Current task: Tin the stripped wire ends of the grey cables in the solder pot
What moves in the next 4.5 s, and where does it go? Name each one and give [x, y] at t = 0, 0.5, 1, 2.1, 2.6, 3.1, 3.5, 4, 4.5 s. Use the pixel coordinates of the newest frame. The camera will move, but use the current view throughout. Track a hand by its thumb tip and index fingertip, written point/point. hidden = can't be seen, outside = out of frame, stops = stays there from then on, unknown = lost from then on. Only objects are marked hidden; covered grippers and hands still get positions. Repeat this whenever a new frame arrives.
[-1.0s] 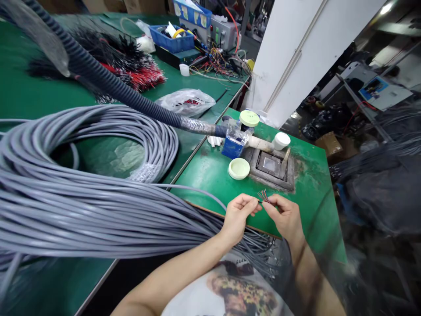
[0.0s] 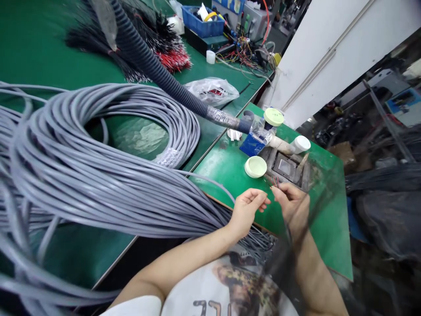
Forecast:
grey cable with stripped wire ends: [285, 224] [294, 216] [297, 224] [307, 212] [307, 217] [296, 228] [310, 221] [310, 211] [310, 211]
left hand: [266, 195]/[266, 197] [267, 209]/[270, 210] stops
right hand: [273, 187]/[273, 194] [263, 164]/[266, 170] [260, 165]/[262, 169] [290, 165]/[293, 172] [275, 166]/[281, 173] [259, 165]/[263, 170] [281, 165]/[287, 173] [292, 167]/[295, 174] [291, 167]/[296, 174]

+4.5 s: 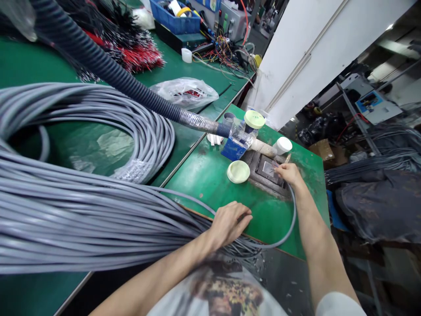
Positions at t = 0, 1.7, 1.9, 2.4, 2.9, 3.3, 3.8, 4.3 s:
grey cable with stripped wire ends: [294, 212] [278, 209] [281, 210] [291, 229] [294, 220] stops
left hand: [251, 217]/[251, 217] [269, 207]/[265, 207] [270, 208]/[266, 207] [259, 207]/[258, 194] [246, 212]/[250, 203] stops
right hand: [275, 169]/[279, 175] [271, 210]/[272, 213] [271, 211]/[274, 213] [277, 189]/[278, 194] [277, 175]/[276, 175] stops

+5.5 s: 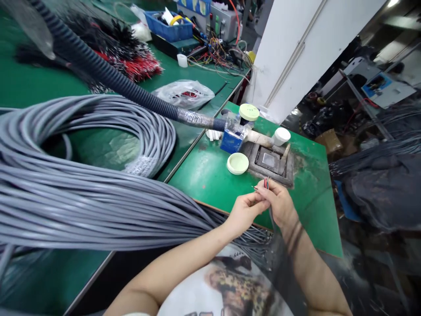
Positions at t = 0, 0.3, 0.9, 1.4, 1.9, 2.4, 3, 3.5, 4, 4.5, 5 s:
grey cable with stripped wire ends: [272, 215] [270, 216] [268, 217] [269, 220] [269, 223] [270, 219] [268, 226] [265, 223] [267, 237] [262, 227] [257, 229]
left hand: [272, 203]/[269, 207] [271, 203]/[267, 209] [269, 204]/[264, 208] [271, 206]/[266, 211] [272, 209]/[267, 213] [265, 197]/[261, 199] [263, 199]/[262, 198] [263, 202]/[268, 208] [267, 218]/[268, 221] [264, 219]/[261, 218] [261, 222]/[257, 221]
right hand: [259, 188]/[260, 192] [257, 188]/[259, 194] [261, 190]/[261, 190] [259, 196]/[261, 198] [259, 194]/[261, 202] [265, 206]/[264, 212] [266, 205]/[263, 214] [267, 211]/[264, 215] [264, 194]/[263, 200] [269, 202]/[269, 209] [282, 182]/[277, 190]

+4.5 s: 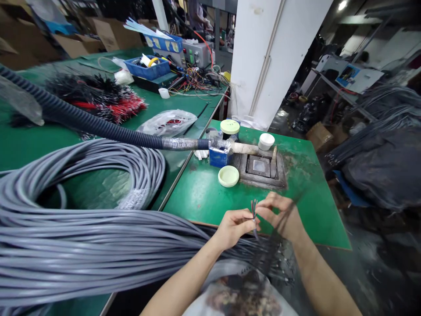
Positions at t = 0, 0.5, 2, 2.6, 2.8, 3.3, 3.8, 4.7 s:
grey cable with stripped wire ends: [256, 233] [253, 237] [288, 212] [286, 187] [284, 187] [303, 180] [299, 181] [268, 226]
left hand: [256, 225]/[256, 225] [255, 229]/[252, 229] [232, 207]/[237, 203] [221, 212]/[225, 211] [220, 211]/[224, 210] [218, 211]/[222, 208] [221, 212]/[225, 209] [252, 205]/[259, 208]
right hand: [258, 207]/[259, 214] [267, 185]/[265, 194] [255, 188]/[248, 181] [237, 160]/[234, 160] [235, 159]/[232, 160] [259, 152]/[256, 153] [275, 152]/[272, 156] [266, 225]/[260, 217]

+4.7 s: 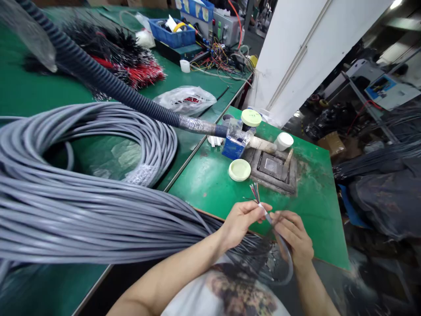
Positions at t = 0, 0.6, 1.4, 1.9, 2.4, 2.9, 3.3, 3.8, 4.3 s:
grey cable with stripped wire ends: [278, 235] [278, 234] [272, 233] [274, 232] [275, 229] [273, 231] [271, 232] [281, 226] [303, 222]
left hand: [266, 209]/[271, 214] [274, 228]/[273, 227] [263, 213]/[261, 216] [267, 211]/[263, 214] [270, 213]/[268, 213] [265, 210]/[265, 208] [267, 213]/[266, 214] [271, 208]/[268, 211] [260, 209]/[261, 208]
right hand: [273, 231]/[270, 223] [273, 232]/[269, 235] [270, 234]/[268, 238] [264, 233]/[266, 226] [271, 221]/[273, 203] [267, 224]/[269, 203] [266, 226]/[266, 205] [272, 212]/[270, 212] [286, 173]/[288, 179]

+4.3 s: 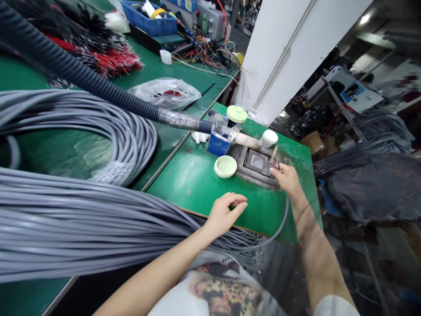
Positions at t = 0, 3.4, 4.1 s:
coiled bundle of grey cables: [66, 200] [96, 235] [61, 300]
left hand: [246, 203]/[247, 203] outside/[12, 297] outside
right hand: [271, 168]/[273, 175] [242, 255]/[241, 275] [248, 273]/[247, 289]

